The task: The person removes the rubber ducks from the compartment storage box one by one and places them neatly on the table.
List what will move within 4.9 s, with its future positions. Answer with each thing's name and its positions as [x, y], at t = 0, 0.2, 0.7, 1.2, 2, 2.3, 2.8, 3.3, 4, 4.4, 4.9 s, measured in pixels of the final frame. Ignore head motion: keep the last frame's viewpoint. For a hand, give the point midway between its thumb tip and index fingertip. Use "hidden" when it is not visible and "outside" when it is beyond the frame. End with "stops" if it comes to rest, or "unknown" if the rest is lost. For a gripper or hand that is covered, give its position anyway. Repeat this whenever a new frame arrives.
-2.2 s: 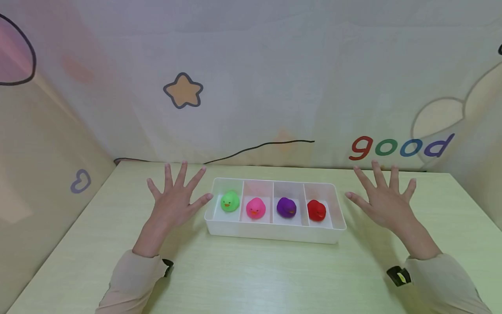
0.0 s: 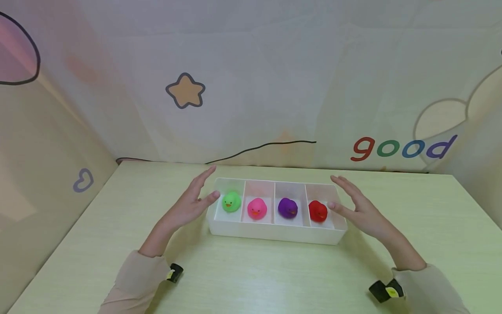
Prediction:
red rubber duck: [318, 211] [318, 211] [318, 211] [318, 211] [318, 211] [317, 210] [318, 207] [325, 199] [346, 193] [357, 196] [354, 202]
left hand: [223, 178] [223, 178] [226, 184] [226, 188] [228, 192] stops
right hand: [328, 187] [327, 189] [321, 198] [320, 199] [312, 208] [312, 210] [314, 206] [325, 197] [346, 190] [356, 192] [353, 197]

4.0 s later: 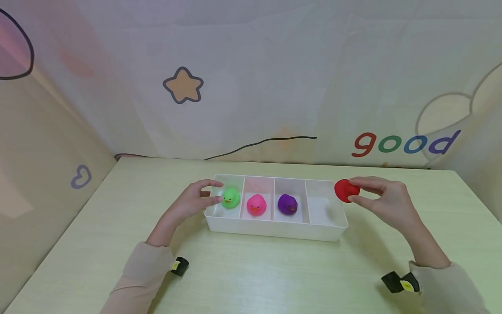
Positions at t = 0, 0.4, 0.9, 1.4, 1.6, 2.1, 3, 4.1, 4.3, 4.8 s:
red rubber duck: [347, 190] [357, 193] [354, 199] [351, 203] stops
right hand: [346, 186] [357, 189] [353, 194] [347, 197] [346, 198] [345, 199] [345, 197] [311, 194] [303, 196] [292, 197]

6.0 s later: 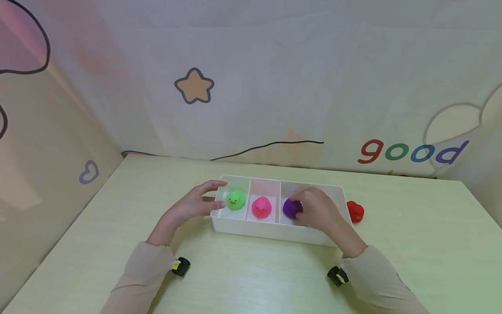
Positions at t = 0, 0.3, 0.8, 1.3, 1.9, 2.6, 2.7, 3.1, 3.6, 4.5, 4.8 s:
purple rubber duck: [293, 208] [292, 205] [302, 202] [308, 197] [334, 192] [364, 195] [367, 196] [374, 202] [377, 210] [376, 213] [376, 214]
right hand: [293, 205] [293, 203] [305, 198] [312, 195] [336, 189] [364, 191] [367, 192] [372, 197] [375, 205] [372, 210] [372, 211]

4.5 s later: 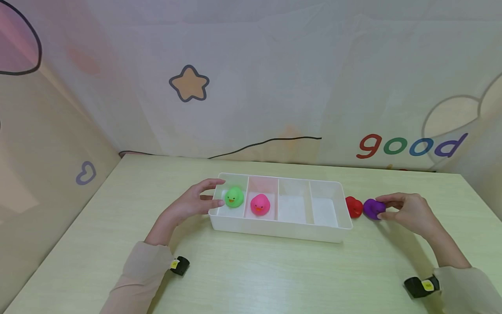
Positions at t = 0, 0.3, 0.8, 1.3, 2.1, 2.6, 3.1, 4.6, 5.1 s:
right hand: [371, 205] [371, 206] [371, 202] [364, 194] [334, 190] [307, 193] [287, 192] [258, 202] [258, 202]

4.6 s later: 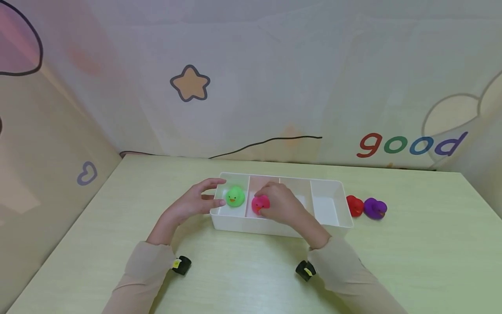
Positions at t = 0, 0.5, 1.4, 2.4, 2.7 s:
pink rubber duck: [261, 205] [260, 205] [263, 195] [300, 186] [313, 187]
right hand: [259, 202] [259, 202] [264, 194] [301, 184] [313, 185]

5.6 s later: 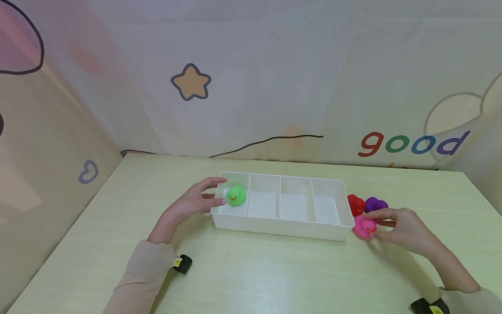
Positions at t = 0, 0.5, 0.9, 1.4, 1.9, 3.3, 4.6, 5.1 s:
right hand: [360, 223] [360, 223] [360, 223] [361, 210] [344, 199] [266, 188] [234, 194] [235, 194]

